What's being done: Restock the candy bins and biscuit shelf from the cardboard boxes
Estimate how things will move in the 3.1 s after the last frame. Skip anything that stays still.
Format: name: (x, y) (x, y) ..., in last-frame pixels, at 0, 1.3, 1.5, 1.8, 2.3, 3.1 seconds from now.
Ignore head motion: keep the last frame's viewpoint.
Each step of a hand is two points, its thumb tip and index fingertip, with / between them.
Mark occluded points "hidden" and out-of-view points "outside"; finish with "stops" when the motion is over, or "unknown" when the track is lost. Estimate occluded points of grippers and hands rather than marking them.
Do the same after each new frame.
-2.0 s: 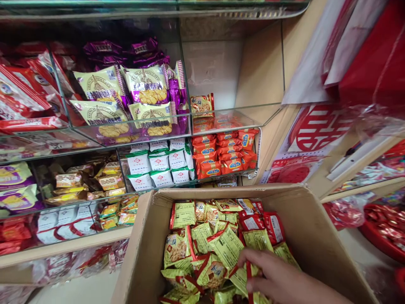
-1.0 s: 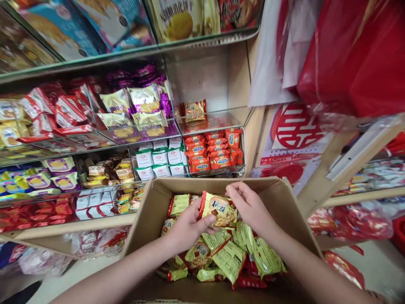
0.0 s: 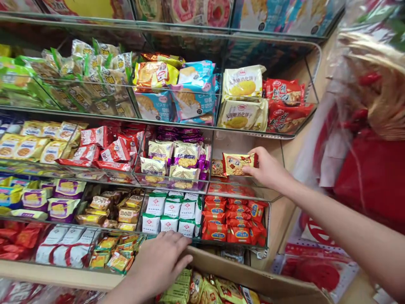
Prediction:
yellow walnut biscuit packet with red edges: (240, 164) (223, 169) stops
red and white biscuit packet: outside outside outside outside outside (250, 281)
left hand: (188, 254)/(190, 244) (188, 259)/(191, 247) (188, 259)/(191, 245) (186, 256)/(192, 246) (193, 259)/(201, 242) (247, 286)/(243, 273)
right hand: (244, 167)/(248, 156) (232, 178)/(230, 168) outside outside outside (265, 284)/(262, 264)

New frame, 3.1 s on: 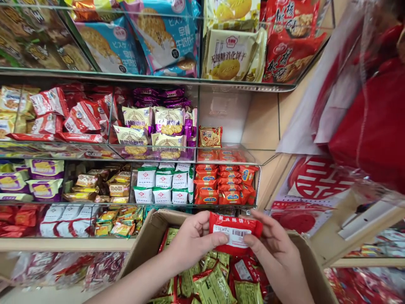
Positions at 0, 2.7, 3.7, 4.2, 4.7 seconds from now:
red and white biscuit packet: (235, 234) (227, 136) (230, 136) stops
red and white biscuit packet: (243, 272) hidden (242, 251) (228, 219) (217, 245)
left hand: (231, 239)/(229, 228) (184, 212)/(186, 215) (194, 226)/(202, 212) (223, 225)/(218, 210) (219, 243)/(220, 209)
right hand: (248, 235)/(247, 220) (229, 123)/(233, 122) (250, 251)/(251, 246) (254, 228)/(249, 237) (236, 252)/(235, 238)

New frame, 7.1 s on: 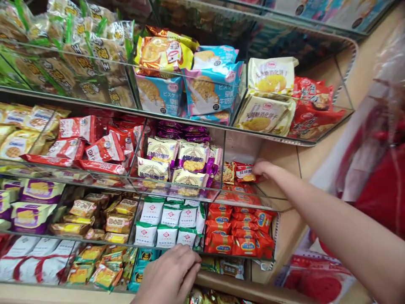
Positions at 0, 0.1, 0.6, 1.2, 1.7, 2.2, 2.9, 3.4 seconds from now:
yellow walnut biscuit packet with red edges: outside outside outside outside outside outside outside (274, 294)
left hand: (195, 266)/(199, 269) (194, 266)/(198, 269) (197, 266)/(201, 269) (202, 268)/(204, 266) (206, 269)/(207, 265) outside (226, 300)/outside (203, 273)/(203, 271)

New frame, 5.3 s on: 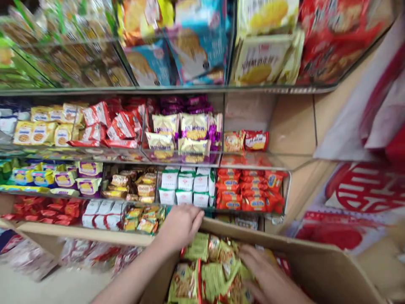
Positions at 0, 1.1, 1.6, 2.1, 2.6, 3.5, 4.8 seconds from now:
yellow walnut biscuit packet with red edges: (239, 285) (259, 240) (249, 246) (264, 199) (235, 141) stops
left hand: (202, 212)/(198, 220) (252, 226)/(247, 208) (262, 264)/(258, 259) (228, 222)/(229, 215) (228, 232)/(233, 224) (228, 227)/(234, 227) (247, 249)/(251, 255)
right hand: (247, 281)/(236, 257) (279, 220)/(273, 230) unknown

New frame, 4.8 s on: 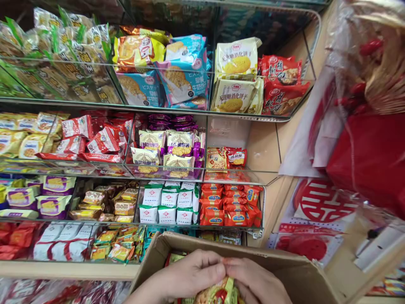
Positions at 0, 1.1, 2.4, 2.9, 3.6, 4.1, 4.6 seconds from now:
yellow walnut biscuit packet with red edges: (218, 293) (253, 179) (220, 161) stops
red and white biscuit packet: hidden (249, 275) (249, 275) (249, 275) (249, 275) (252, 284) (252, 294)
left hand: (229, 268)/(233, 275) (199, 231)/(203, 226) unknown
right hand: (235, 294)/(224, 268) (254, 189)/(256, 178) (229, 148)/(230, 150) (231, 151)/(236, 147) (253, 179)/(255, 182) outside/(255, 281) (253, 278)/(255, 282)

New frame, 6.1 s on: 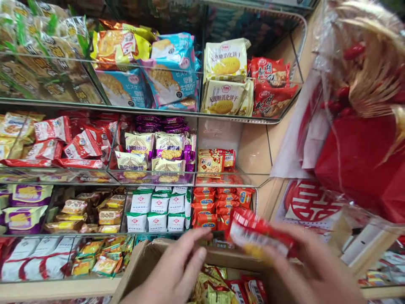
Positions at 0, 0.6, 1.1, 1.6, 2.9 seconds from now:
red and white biscuit packet: (259, 237) (231, 164) (230, 161) (234, 160) (234, 160)
red and white biscuit packet: hidden hidden hidden (234, 290) (259, 302)
left hand: (200, 252)/(206, 229) (182, 243)/(188, 243) (183, 241)/(189, 243) (185, 243)/(190, 240) (211, 259)/(214, 242)
right hand: (271, 226)/(271, 205) (229, 159)/(230, 156) (227, 163)/(227, 152) (232, 158)/(237, 149) (264, 284)/(264, 294)

